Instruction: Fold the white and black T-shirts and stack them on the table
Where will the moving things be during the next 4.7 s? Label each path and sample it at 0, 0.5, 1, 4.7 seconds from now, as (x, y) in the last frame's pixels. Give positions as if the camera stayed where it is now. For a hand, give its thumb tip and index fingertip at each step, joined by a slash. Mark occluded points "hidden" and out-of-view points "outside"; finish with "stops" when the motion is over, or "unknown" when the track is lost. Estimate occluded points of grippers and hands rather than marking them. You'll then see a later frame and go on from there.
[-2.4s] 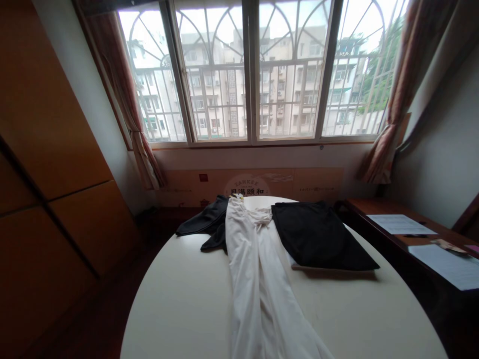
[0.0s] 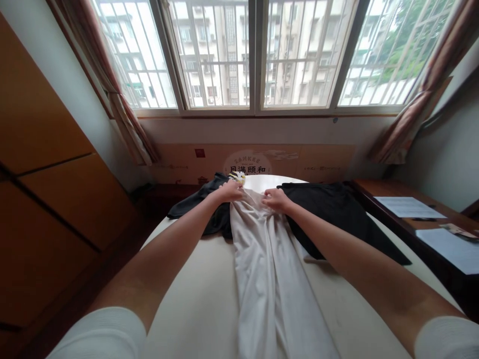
white T-shirt: (271, 264) (268, 262) (267, 266) (263, 291)
left hand: (243, 197)/(243, 193) (238, 189)/(229, 183) (234, 192)/(230, 189) (230, 250)/(232, 249)

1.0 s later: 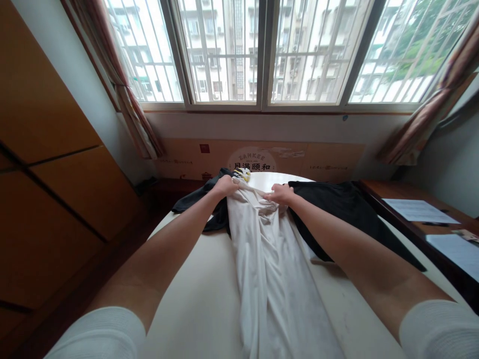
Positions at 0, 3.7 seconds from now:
white T-shirt: (271, 264) (269, 290)
left hand: (238, 188)/(235, 185) (234, 247)/(236, 247)

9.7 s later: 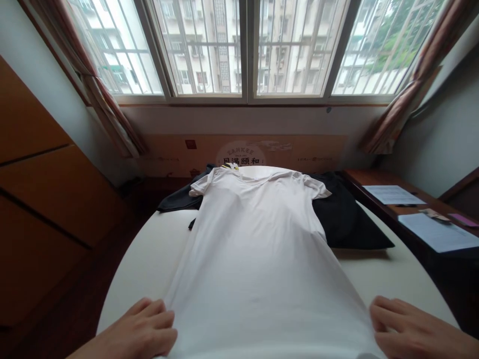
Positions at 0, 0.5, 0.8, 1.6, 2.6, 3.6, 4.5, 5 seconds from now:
white T-shirt: hidden hidden (257, 262) (259, 251) (258, 250) (257, 248) stops

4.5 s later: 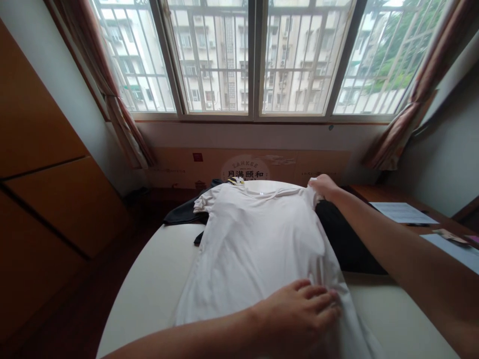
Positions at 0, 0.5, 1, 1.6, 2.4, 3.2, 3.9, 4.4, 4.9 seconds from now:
white T-shirt: (262, 264) (260, 265) (258, 270) (259, 274) (250, 287) (248, 288) (254, 268) (259, 271) (248, 271)

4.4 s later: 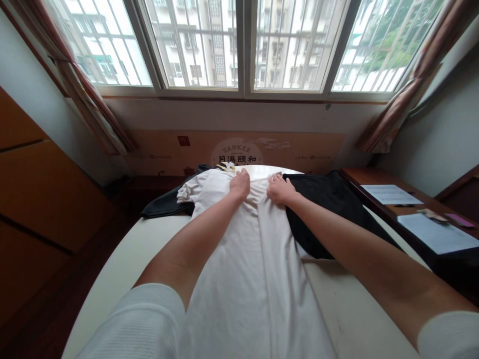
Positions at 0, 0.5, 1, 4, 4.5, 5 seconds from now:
white T-shirt: (251, 261) (239, 263) (237, 267) (261, 277) (265, 302) (272, 351)
left hand: (243, 182)/(244, 175) (207, 177)/(199, 173) (189, 180)/(185, 184) unknown
right hand: (270, 188)/(270, 177) (244, 208)/(247, 194) (242, 211)/(244, 196) outside unknown

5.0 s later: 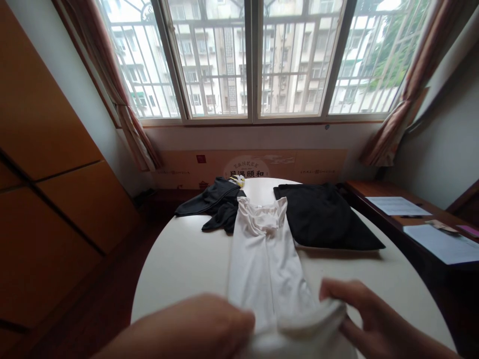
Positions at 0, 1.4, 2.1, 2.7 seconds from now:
white T-shirt: (266, 274) (266, 239) (266, 282) (266, 290)
left hand: outside (274, 282)/(274, 246) (277, 344)/(280, 339) (252, 252)/(256, 233)
right hand: (331, 316)/(330, 320) (259, 212)/(258, 203) (265, 298)/(248, 267) (271, 289)/(261, 251)

